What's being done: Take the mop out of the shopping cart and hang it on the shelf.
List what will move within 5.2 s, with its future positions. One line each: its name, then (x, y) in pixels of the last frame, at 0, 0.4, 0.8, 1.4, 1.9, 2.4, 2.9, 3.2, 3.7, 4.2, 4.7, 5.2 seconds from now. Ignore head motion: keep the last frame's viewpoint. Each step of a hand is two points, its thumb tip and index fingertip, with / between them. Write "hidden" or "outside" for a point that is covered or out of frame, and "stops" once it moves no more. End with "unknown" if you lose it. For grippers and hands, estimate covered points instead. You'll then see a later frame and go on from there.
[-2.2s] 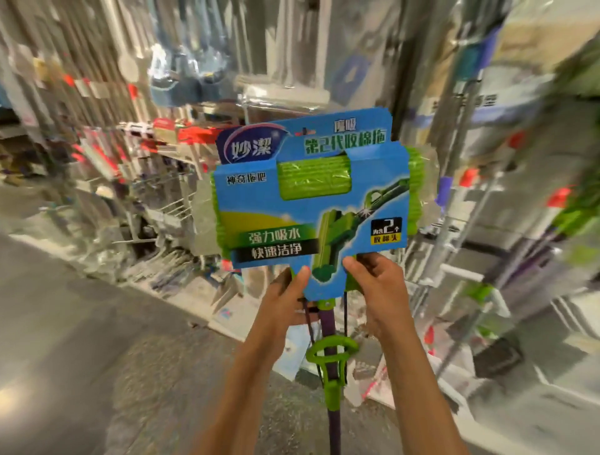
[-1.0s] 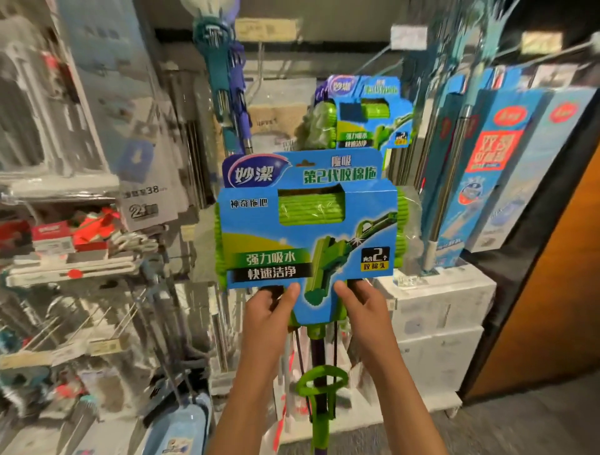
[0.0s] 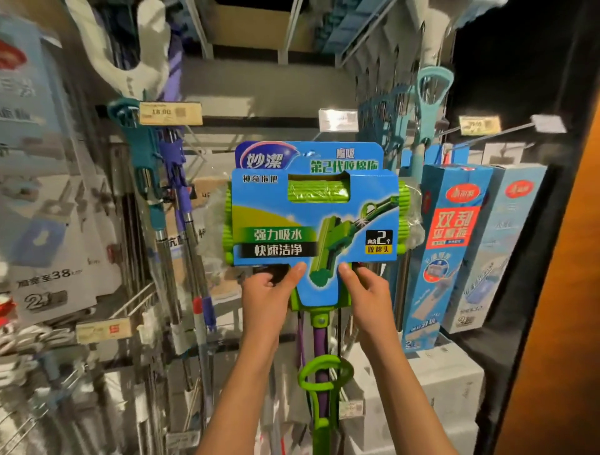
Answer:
green sponge mop with blue card and purple handle: (317, 225) (327, 204) (330, 207) (330, 197) (325, 199) (316, 194) (314, 200) stops
left hand: (302, 264)/(296, 282) (313, 231)/(301, 255) (327, 231)/(308, 251) (335, 220)/(322, 242) (336, 217)/(314, 245) (324, 206)/(313, 230) (316, 216)/(310, 234) (316, 219)/(309, 236) (316, 224)/(313, 243) (316, 224)/(313, 243) (328, 232)/(321, 230) (336, 281)/(297, 261)
right hand: (341, 265)/(344, 285) (347, 232)/(343, 246) (354, 231)/(352, 246) (362, 220)/(360, 231) (355, 220)/(349, 229) (341, 211)/(336, 224) (337, 218)/(332, 230) (336, 222)/(333, 236) (338, 226)/(335, 233) (339, 225)/(334, 231) (352, 228)/(353, 223) (351, 269)/(343, 249)

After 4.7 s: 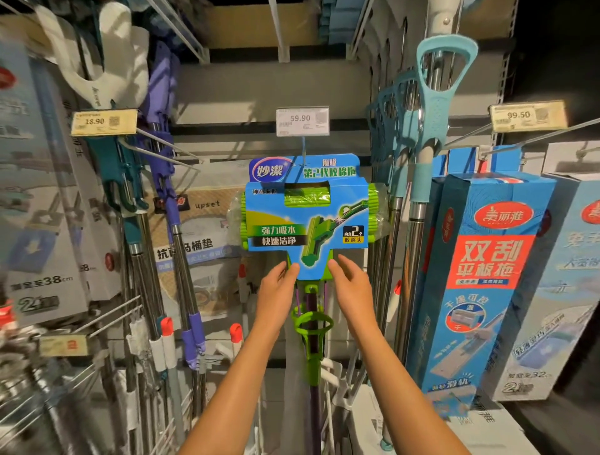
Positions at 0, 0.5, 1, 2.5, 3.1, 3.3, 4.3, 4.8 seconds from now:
left hand: (296, 262)/(295, 258) (273, 337)/(238, 301) outside unknown
right hand: (330, 259)/(340, 251) (294, 323)/(305, 288) outside/(130, 416) unknown

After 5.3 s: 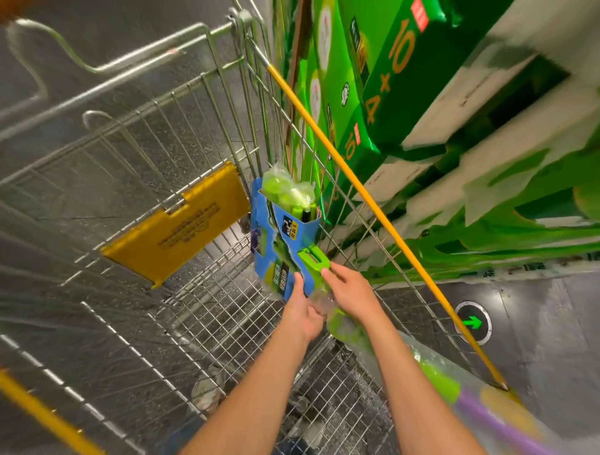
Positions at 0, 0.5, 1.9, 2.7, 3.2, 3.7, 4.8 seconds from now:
green sponge mop with blue card and plastic-wrapped handle: (286, 244) (252, 220) hidden hidden hidden hidden hidden
left hand: (301, 271)/(327, 277) (286, 273)/(297, 275) unknown

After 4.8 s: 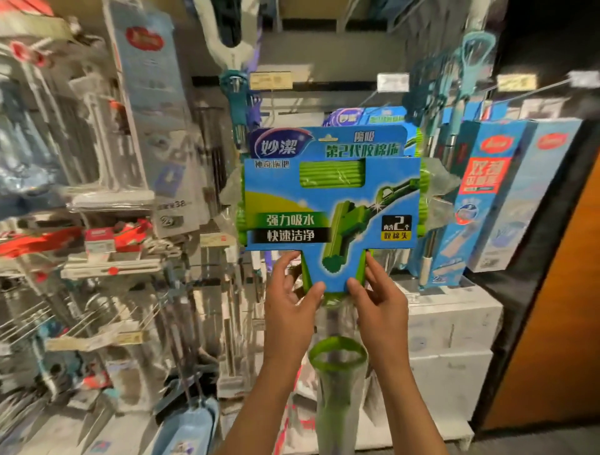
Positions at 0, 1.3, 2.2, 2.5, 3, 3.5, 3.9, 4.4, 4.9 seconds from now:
green sponge mop with blue card and plastic-wrapped handle: (332, 211) (387, 154) (397, 143) (395, 142) (387, 143) (384, 146) (387, 146) (389, 141) (383, 145)
left hand: (324, 279)/(301, 248) (381, 197)/(370, 174) (396, 182)/(385, 163) (394, 180)/(384, 164) (383, 180)/(374, 161) (381, 182)/(371, 167) (382, 178)/(373, 164) (381, 172)/(376, 160) (377, 175)/(373, 165)
right hand: (349, 280)/(366, 252) (397, 198)/(405, 179) (409, 180)/(414, 162) (405, 180)/(412, 162) (396, 178)/(402, 162) (393, 182)/(400, 166) (395, 182)/(402, 165) (395, 172)/(400, 160) (390, 175)/(395, 164)

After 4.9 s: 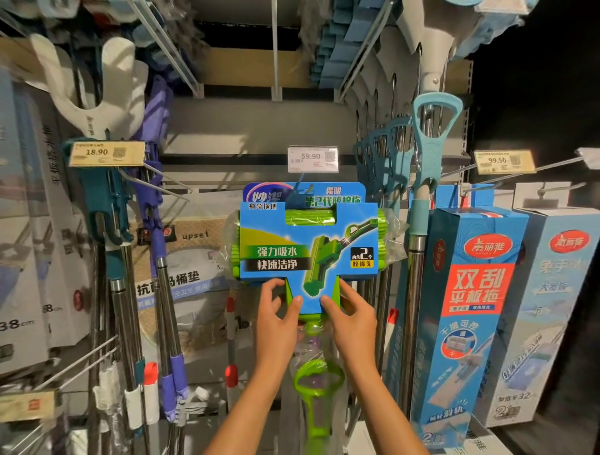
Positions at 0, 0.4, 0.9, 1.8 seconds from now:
green sponge mop with blue card and plastic-wrapped handle: (309, 248) (310, 257) (310, 262) (309, 266)
left hand: (300, 296)/(290, 281) (303, 293)/(280, 297) (299, 300)/(291, 314) (292, 297)/(289, 321)
right hand: (322, 297)/(332, 276) (323, 310)/(337, 287) (324, 299)/(326, 312) (322, 309)/(321, 306)

